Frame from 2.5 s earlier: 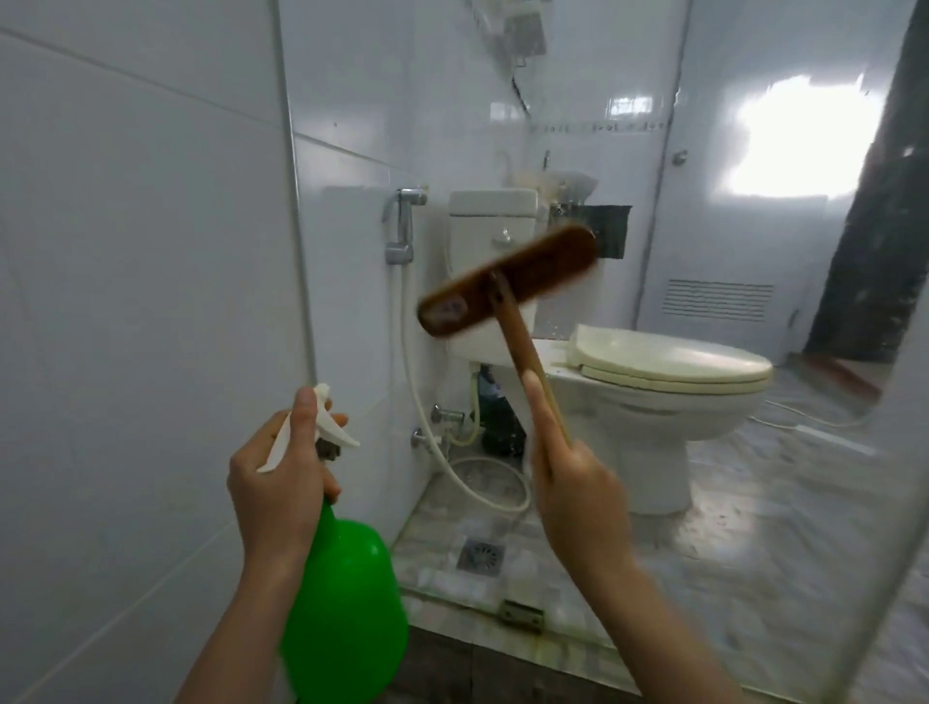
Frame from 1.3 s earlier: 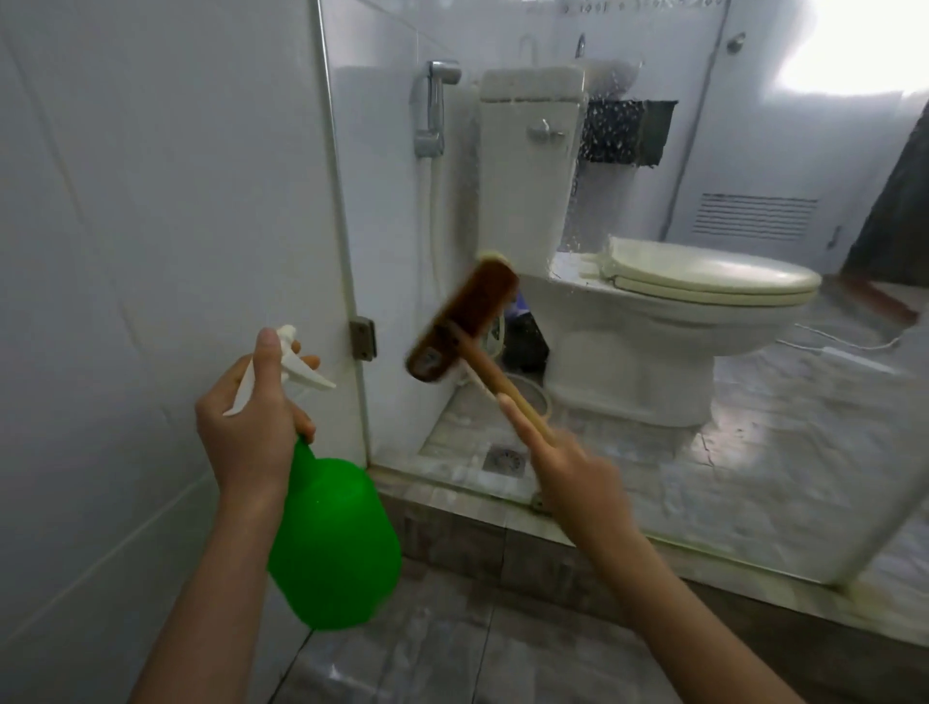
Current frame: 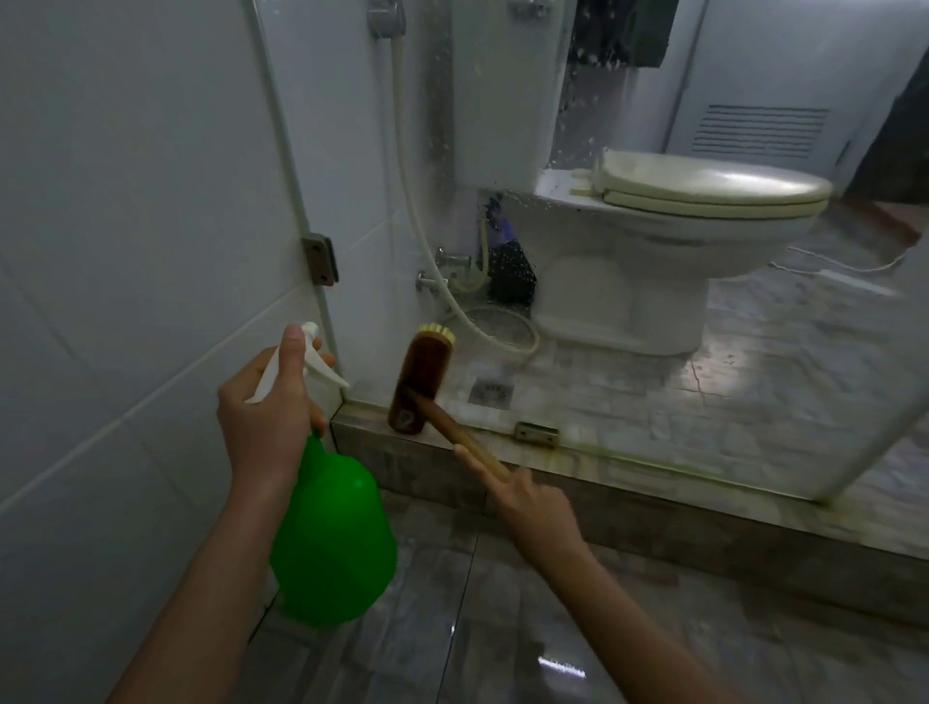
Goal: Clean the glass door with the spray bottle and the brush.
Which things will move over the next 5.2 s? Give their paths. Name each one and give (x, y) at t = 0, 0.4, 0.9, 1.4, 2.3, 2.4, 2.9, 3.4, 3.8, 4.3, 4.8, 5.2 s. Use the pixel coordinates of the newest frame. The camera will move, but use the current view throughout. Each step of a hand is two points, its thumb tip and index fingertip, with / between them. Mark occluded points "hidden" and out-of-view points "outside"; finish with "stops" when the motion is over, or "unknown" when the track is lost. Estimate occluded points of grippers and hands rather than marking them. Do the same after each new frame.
green spray bottle: (330, 511) (363, 516) (409, 501) (451, 511) (581, 525) (582, 530) (561, 523) (548, 534) (532, 535) (470, 539) (378, 541) (309, 546)
wooden scrub brush: (422, 392) (580, 412) (606, 269) (744, 186) (911, 395) outside (868, 340) (758, 439) (594, 466) (562, 465) (547, 461) (474, 440)
left hand: (285, 322)/(323, 340) (335, 325)/(372, 339) (376, 302)/(409, 318) (437, 302)/(476, 321) (580, 325)/(614, 341) (583, 335)/(625, 354) (555, 346)/(588, 361) (547, 359)/(581, 378) (540, 358)/(567, 379) (473, 355)/(494, 374) (354, 346)/(382, 363) (271, 353)/(305, 369)
right hand: (512, 505)/(468, 440) (649, 582)/(625, 484) (623, 418)/(638, 359) (708, 367)/(751, 306) (819, 525)/(887, 488) (860, 448)/outside (787, 488)/(844, 450) (727, 575)/(764, 533) (576, 594)/(602, 540) (558, 598)/(580, 540) (504, 578)/(538, 521) (438, 558)/(470, 499)

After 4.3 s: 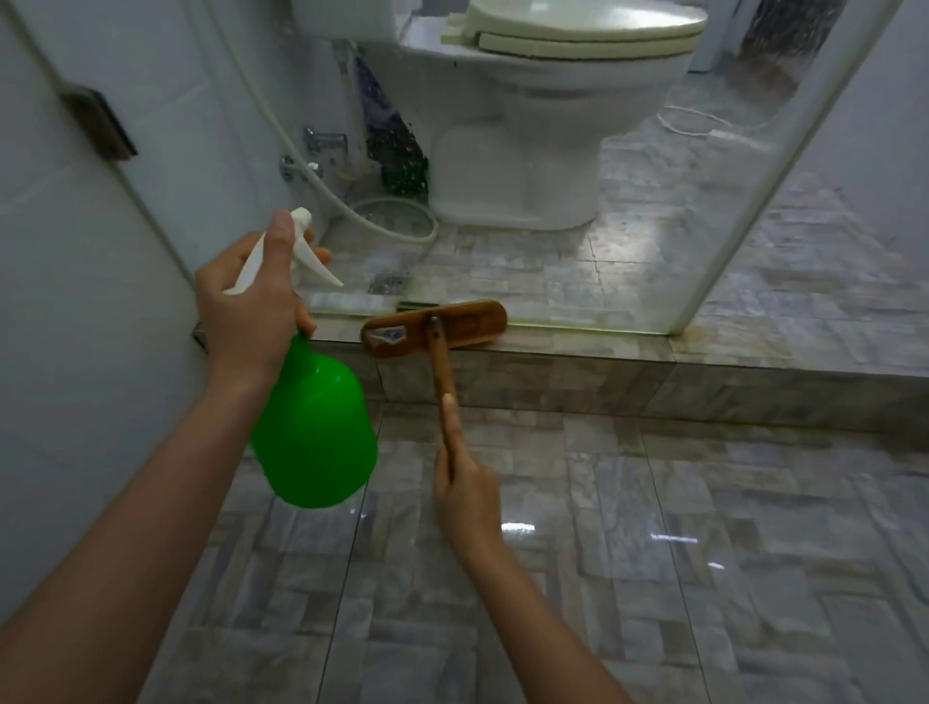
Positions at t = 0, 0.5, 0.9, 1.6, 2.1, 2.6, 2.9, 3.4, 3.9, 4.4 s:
green spray bottle: (312, 405) (209, 420) (134, 439) (150, 418) (114, 438) (163, 441) (239, 447) (352, 445) (359, 499) (360, 429)
wooden scrub brush: (436, 334) (418, 332) (337, 322) (236, 279) (160, 269) (242, 272) (438, 283) (627, 296) (697, 302) (451, 302)
left hand: (275, 207)/(311, 229) (104, 201)/(159, 225) outside/(60, 244) (5, 213)/(74, 236) outside/(27, 251) (54, 232)/(119, 255) (171, 231)/(218, 247) (349, 262)/(373, 267) (379, 321)/(400, 335) (332, 355)/(330, 334)
right hand: (442, 454)/(456, 399) (391, 447)/(414, 388) (324, 441)/(343, 380) (358, 370)/(313, 319) (277, 333)/(210, 293) (368, 322)/(295, 288) (555, 364)/(498, 312) (761, 441)/(692, 354) (779, 449)/(756, 366) (540, 407)/(519, 358)

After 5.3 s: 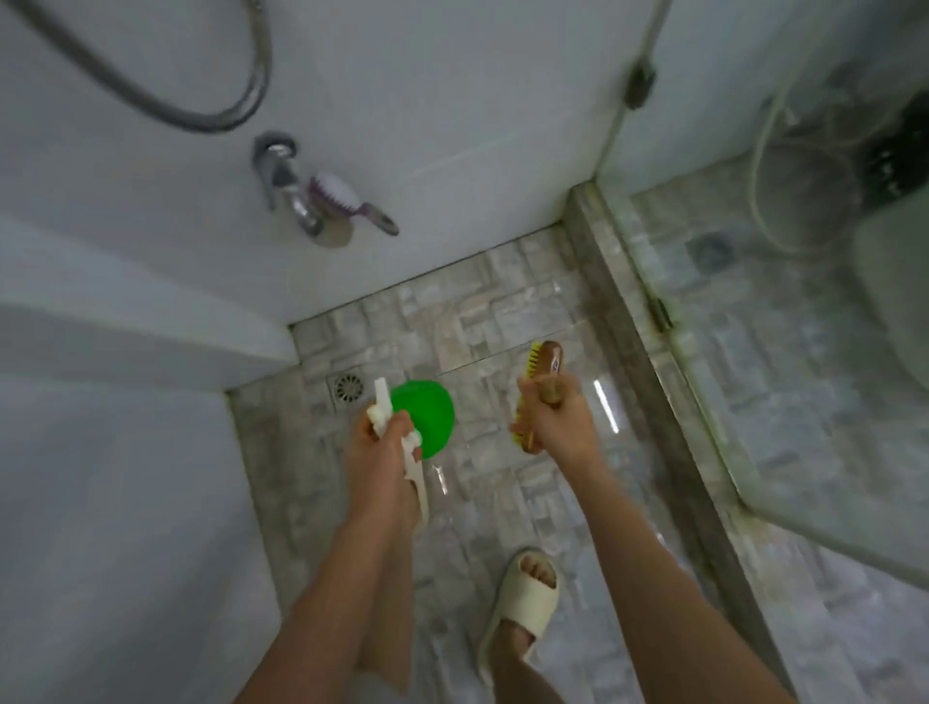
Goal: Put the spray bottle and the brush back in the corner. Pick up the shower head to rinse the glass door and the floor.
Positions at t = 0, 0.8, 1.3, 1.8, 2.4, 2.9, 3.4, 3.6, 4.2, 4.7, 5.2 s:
green spray bottle: (418, 417) outside outside outside outside outside hidden hidden hidden hidden hidden
wooden scrub brush: (541, 380) outside outside outside outside outside hidden hidden hidden hidden hidden
left hand: (405, 420)/(402, 415) outside outside outside outside unknown
right hand: (522, 382)/(531, 389) (347, 687)/(361, 702) outside outside outside unknown

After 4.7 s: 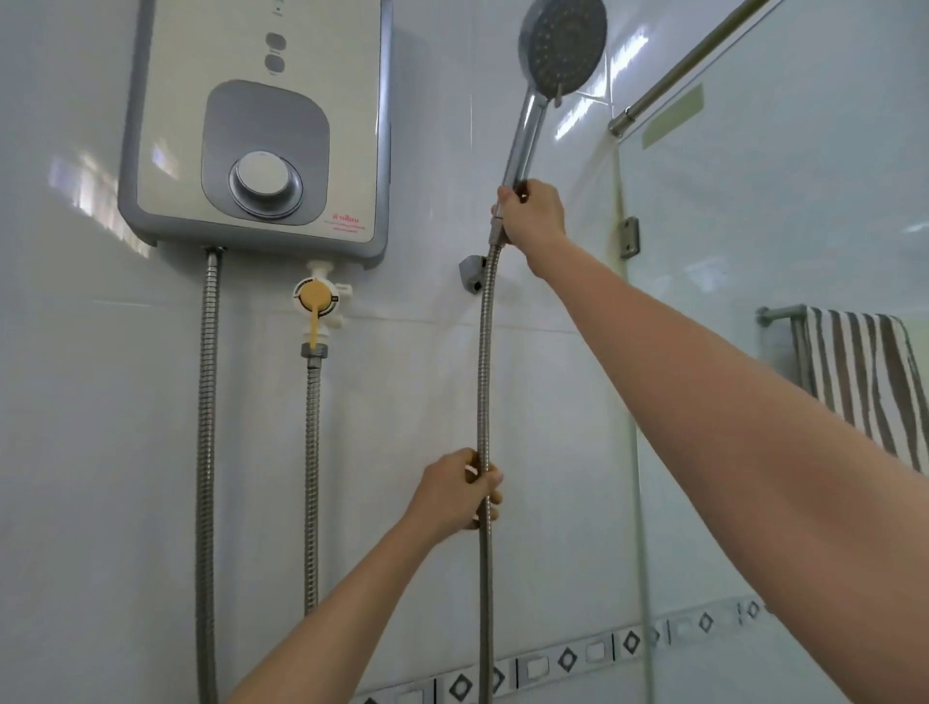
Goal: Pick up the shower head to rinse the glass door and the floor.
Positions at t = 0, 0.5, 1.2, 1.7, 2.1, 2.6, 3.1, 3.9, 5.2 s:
chrome shower head: (549, 80) (696, 673) outside outside outside outside outside outside outside
metal shower hose: (483, 501) outside outside outside outside outside (600, 686) (571, 463) (715, 594)
left hand: (497, 468)/(494, 476) (444, 627)/(448, 644) outside outside outside outside outside (597, 454)/(607, 458) (832, 672)/(820, 636)
right hand: (505, 192)/(501, 203) (614, 562)/(593, 578) outside outside outside outside outside (810, 106)/(794, 135) outside

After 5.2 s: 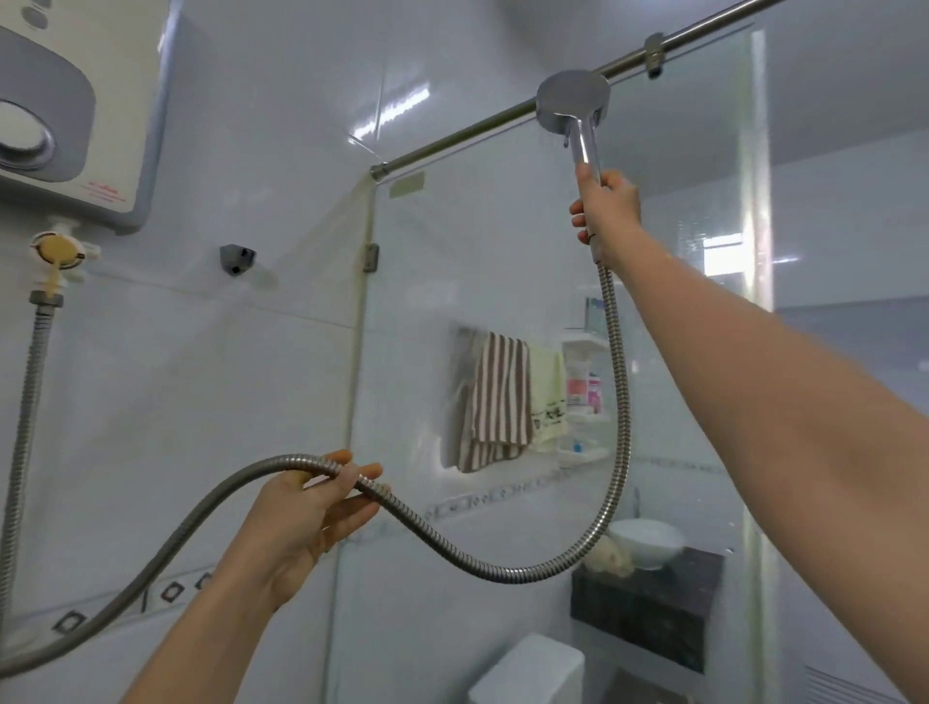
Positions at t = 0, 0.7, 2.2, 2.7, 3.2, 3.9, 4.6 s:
chrome shower head: (578, 123) (709, 104) (723, 233) (619, 188) (472, 227) (430, 398) (519, 608)
metal shower hose: (363, 483) (481, 498) (509, 550) (414, 537) (287, 606) outside outside
left hand: (355, 468)/(359, 460) (472, 481)/(473, 468) (512, 532)/(511, 519) (425, 524)/(423, 510) (299, 594)/(304, 579) outside outside
right hand: (584, 164)/(581, 186) (728, 147)/(733, 175) (758, 276)/(751, 311) (629, 225)/(631, 253) (482, 264)/(479, 285) (444, 443)/(441, 458) (548, 687)/(538, 694)

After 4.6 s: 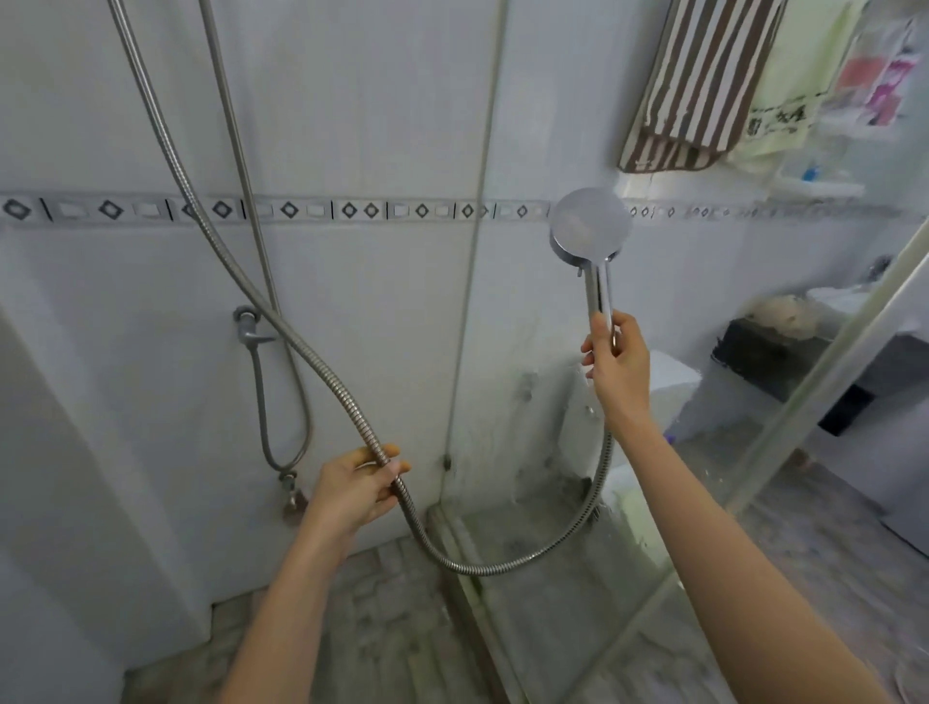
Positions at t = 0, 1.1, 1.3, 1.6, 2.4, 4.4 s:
chrome shower head: (594, 254) (671, 548) (647, 592) (613, 663) (509, 521) outside
metal shower hose: (385, 464) (431, 639) (408, 676) outside (349, 634) outside
left hand: (397, 465)/(401, 454) (444, 653)/(450, 644) (421, 694)/(426, 684) outside (362, 637)/(363, 631) outside
right hand: (597, 316)/(590, 323) (683, 630)/(672, 620) (653, 675)/(643, 672) outside (489, 573)/(493, 572) outside

